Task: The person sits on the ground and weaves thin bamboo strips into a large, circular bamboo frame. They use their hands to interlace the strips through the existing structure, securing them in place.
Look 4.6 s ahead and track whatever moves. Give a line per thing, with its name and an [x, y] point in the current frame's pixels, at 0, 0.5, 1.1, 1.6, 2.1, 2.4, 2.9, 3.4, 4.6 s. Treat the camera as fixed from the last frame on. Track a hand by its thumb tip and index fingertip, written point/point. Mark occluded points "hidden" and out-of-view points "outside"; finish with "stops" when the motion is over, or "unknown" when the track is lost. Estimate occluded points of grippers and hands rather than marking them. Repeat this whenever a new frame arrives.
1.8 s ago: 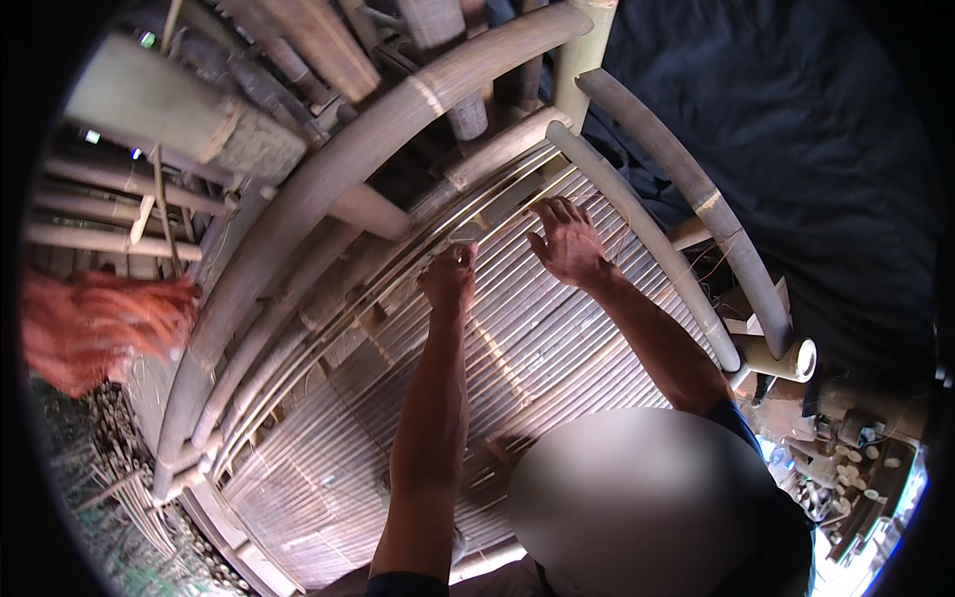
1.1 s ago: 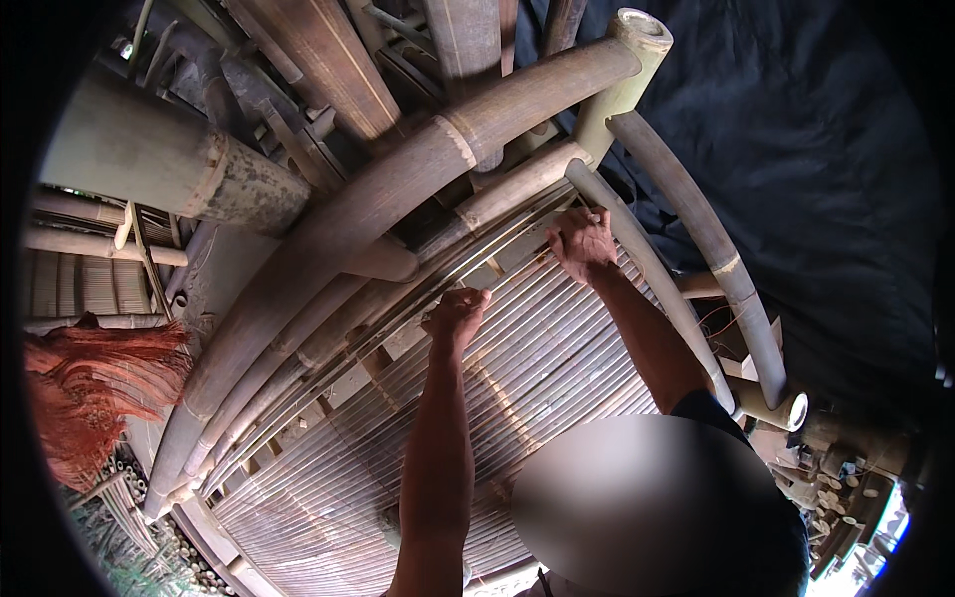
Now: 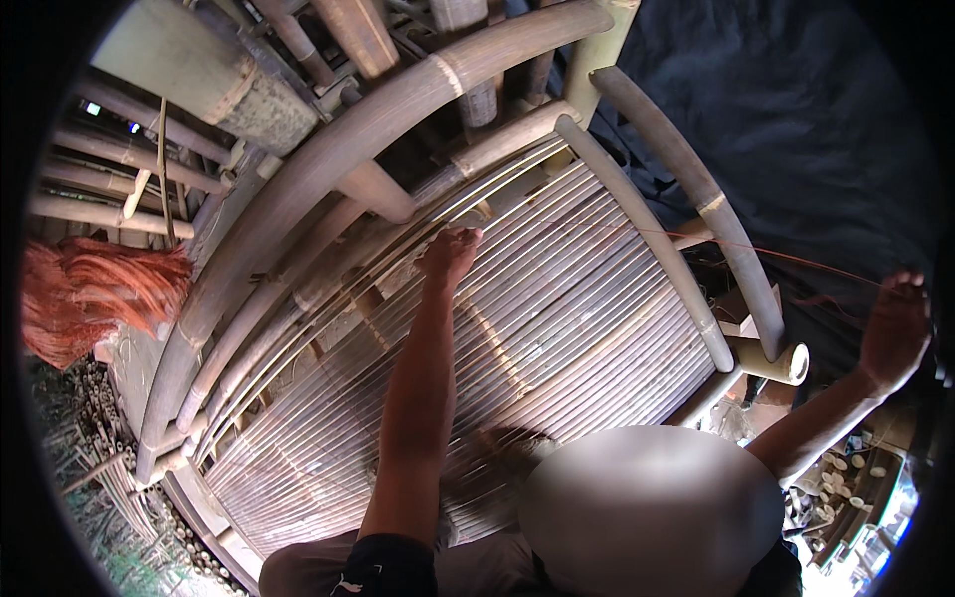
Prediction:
thin red twine: [776, 255] [525, 227] [497, 226] [518, 196] [478, 236] [646, 198] [720, 295] [593, 239] [580, 282]
left hand: [477, 231]/[468, 235] [474, 221]/[464, 232] [485, 217]/[468, 233] [465, 214]/[470, 222] [138, 458]/[137, 462] [276, 317]/[274, 281] [492, 221]/[481, 229] [487, 222]/[484, 231] [499, 226]/[488, 236]
right hand: [916, 316]/[910, 284] [502, 210]/[505, 213] [475, 211]/[493, 224] [558, 176]/[551, 202] [483, 245]/[463, 233] [703, 180]/[696, 169] [838, 305]/[843, 297] [514, 221]/[523, 207] [596, 278]/[602, 279]

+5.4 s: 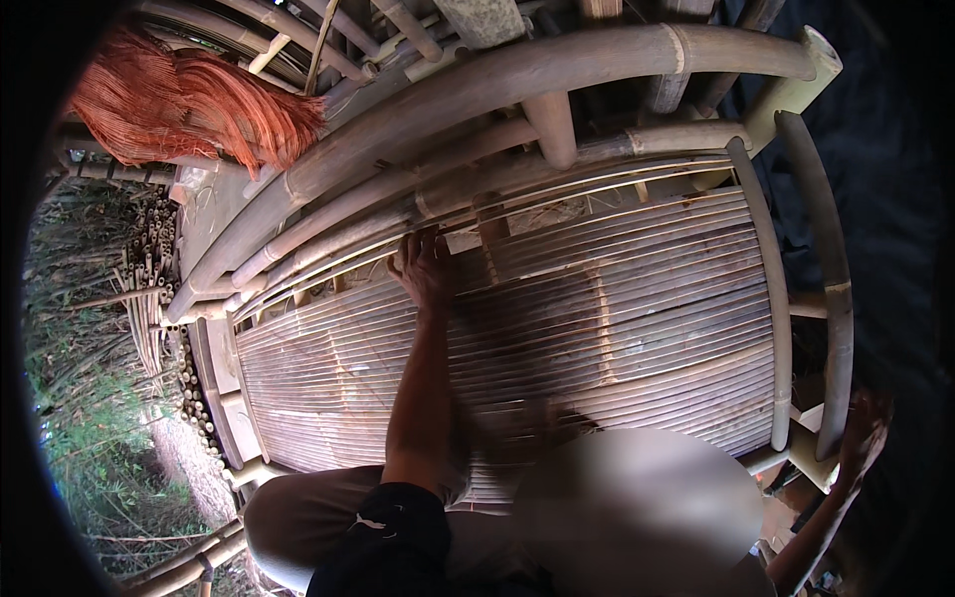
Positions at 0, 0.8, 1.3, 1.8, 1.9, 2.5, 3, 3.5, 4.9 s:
thin bamboo strip: [455, 225] [455, 246] [477, 242] [478, 250] [479, 243] [464, 242] stops
thin red twine: [813, 373] [769, 295] [726, 239] [688, 240] [733, 233] [732, 297] [804, 242] [802, 297] hidden
left hand: [445, 240]/[435, 229] [480, 243]/[465, 225] [625, 208]/[619, 210] [647, 199]/[633, 202] [628, 191]/[621, 198] [583, 210]/[576, 199] [628, 195]/[618, 198] [634, 199]/[619, 197] [387, 304]/[374, 275]

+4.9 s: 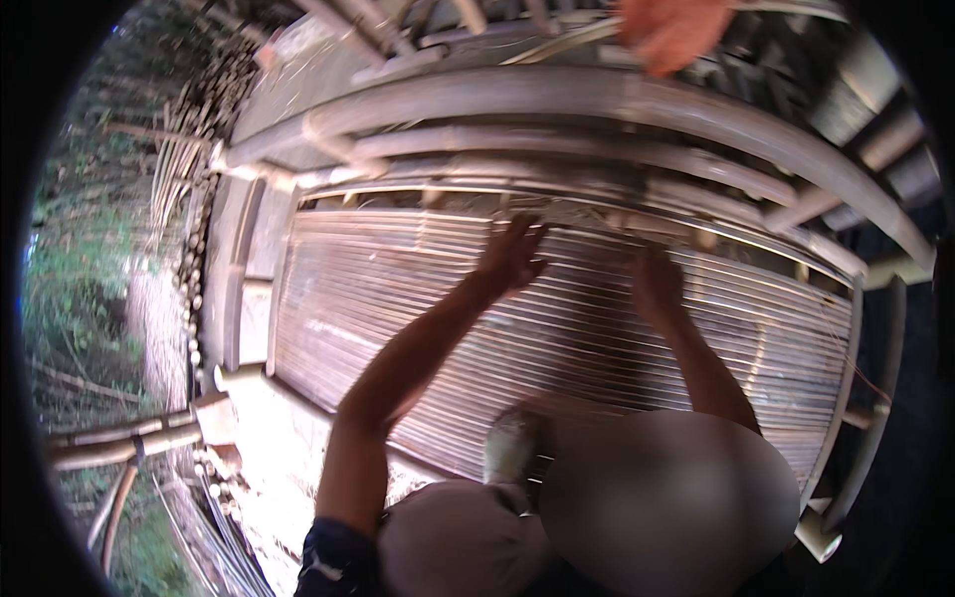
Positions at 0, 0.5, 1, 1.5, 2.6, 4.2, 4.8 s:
thin red twine: [634, 291] [628, 272] [617, 316] stops
thin red twine: hidden hidden [693, 295] [584, 232] [603, 257] [623, 265] [744, 302]
left hand: [548, 263]/[547, 226] [597, 232]/[580, 225] [581, 228]/[573, 222] [575, 229]/[568, 225] [586, 228]/[587, 226] [617, 242]/[607, 246] [624, 250]/[615, 238]
right hand: [630, 266]/[641, 261] [674, 297]/[676, 304] [818, 377]/[820, 371] unknown

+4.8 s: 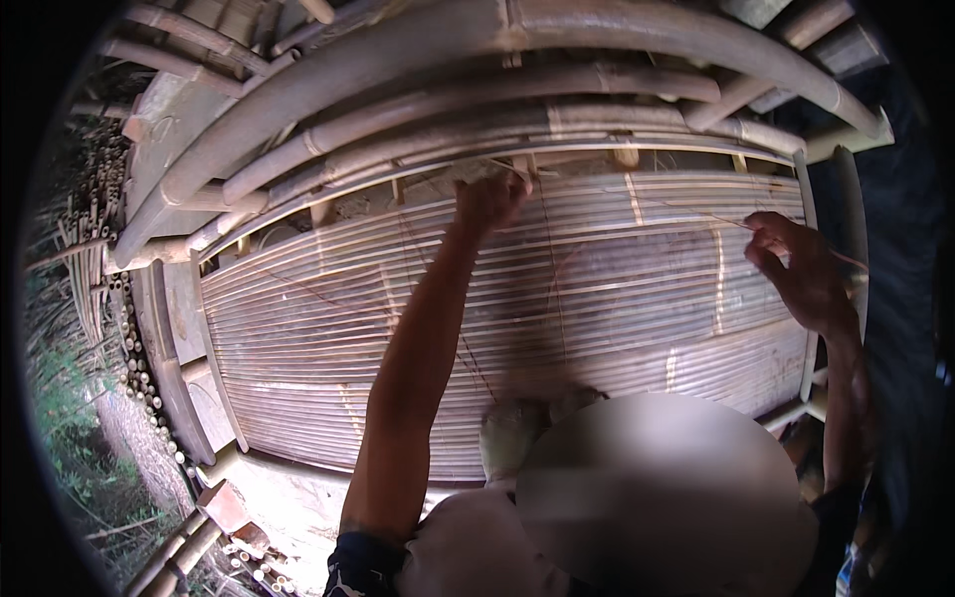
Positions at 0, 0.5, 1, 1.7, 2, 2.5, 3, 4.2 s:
thin red twine: [694, 212] [486, 252] stops
thin red twine: [475, 363] [475, 363] [450, 349] [404, 247] [395, 232] [471, 236] [409, 217] [407, 226]
left hand: [543, 193]/[529, 182] [463, 335]/[452, 309] [325, 424]/[319, 415] [400, 216]/[399, 211] [407, 212]/[407, 209] [406, 209]/[406, 208] [407, 203]/[406, 198] [408, 207]/[409, 191]
right hand: [765, 265]/[765, 237] [748, 158]/[757, 139] [433, 288]/[443, 271] [446, 263]/[459, 261] [419, 242]/[438, 232] [586, 259]/[599, 249] [889, 256]/[875, 188] [390, 220]/[401, 227]

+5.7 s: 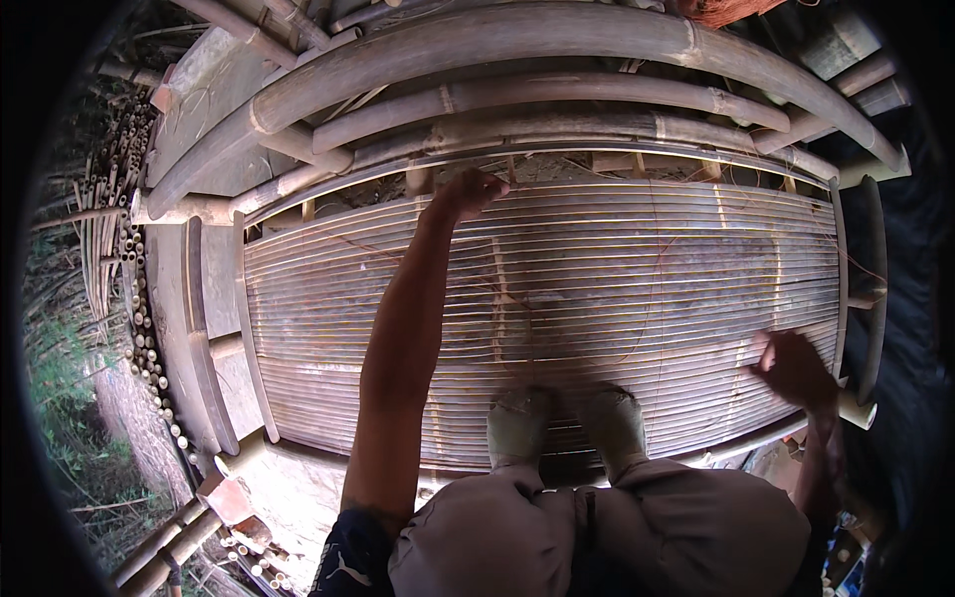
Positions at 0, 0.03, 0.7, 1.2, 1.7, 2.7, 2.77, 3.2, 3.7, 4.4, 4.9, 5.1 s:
thin red twine: [627, 269] [630, 276] [577, 248] [523, 267] hidden hidden hidden hidden hidden hidden hidden hidden
thin red twine: [366, 251] [366, 251] [366, 251] [366, 251] [489, 292] [515, 333] [507, 312] [244, 215] [317, 220] [301, 227] [303, 226] [275, 236]
left hand: [502, 194]/[499, 188] [503, 194]/[499, 189] [504, 195]/[494, 196] [493, 214]/[494, 188] [470, 298]/[473, 288] [431, 361]/[424, 360] [464, 365]/[457, 365] [105, 267]/[121, 274] [308, 235]/[310, 230] [321, 220]/[327, 216] [314, 223]/[316, 215] [275, 242]/[282, 242]
right hand: [737, 368]/[742, 353] [726, 394]/[736, 382] [678, 345]/[690, 332] [717, 322]/[718, 292] [718, 219]/[732, 191] [726, 259]/[680, 226] [650, 258]/[599, 195] [413, 148]/[405, 157] [400, 158]/[414, 149] [300, 237]/[311, 234] [311, 222]/[313, 214] [303, 215]/[301, 202]

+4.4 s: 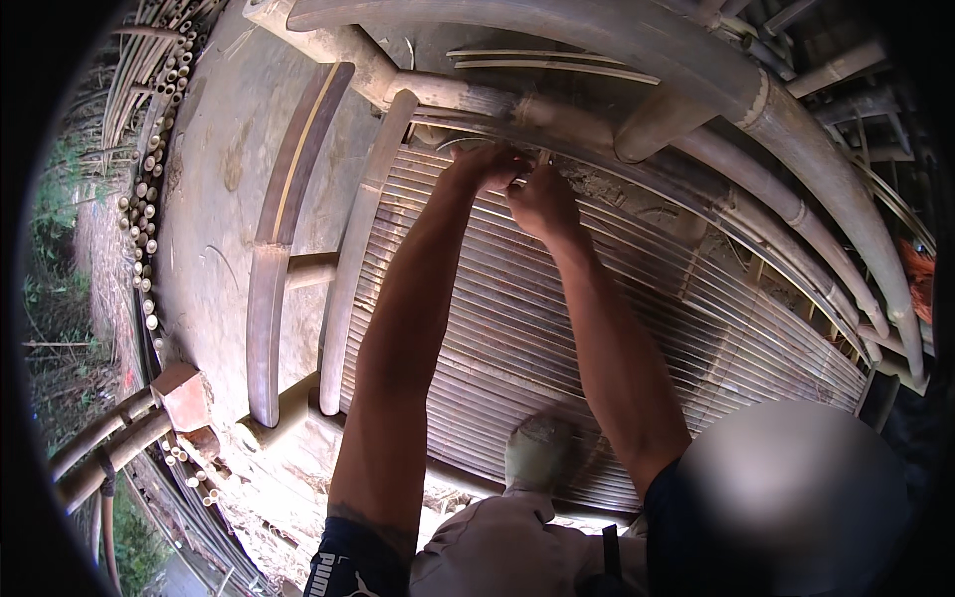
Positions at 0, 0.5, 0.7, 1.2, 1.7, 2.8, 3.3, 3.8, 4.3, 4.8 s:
thin red twine: [522, 172] [533, 173] [533, 178] [617, 257] [601, 307] [574, 258] hidden hidden hidden [522, 163]
left hand: [526, 169]/[523, 164] [513, 166]/[513, 156] [492, 174]/[494, 177] [487, 167]/[481, 149] [526, 180]/[522, 172] [519, 193]/[513, 157] [512, 187]/[498, 146] [573, 170]/[556, 146] [588, 192]/[578, 168] [515, 158]/[512, 159]
right hand: [512, 182]/[522, 183] [550, 178]/[554, 168] [591, 182]/[583, 159] [712, 359]/[734, 317] [650, 427]/[665, 413] [649, 324]/[644, 309] [732, 250]/[747, 232] [726, 261]/[731, 260] [745, 291]/[755, 269] [880, 370]/[879, 352]

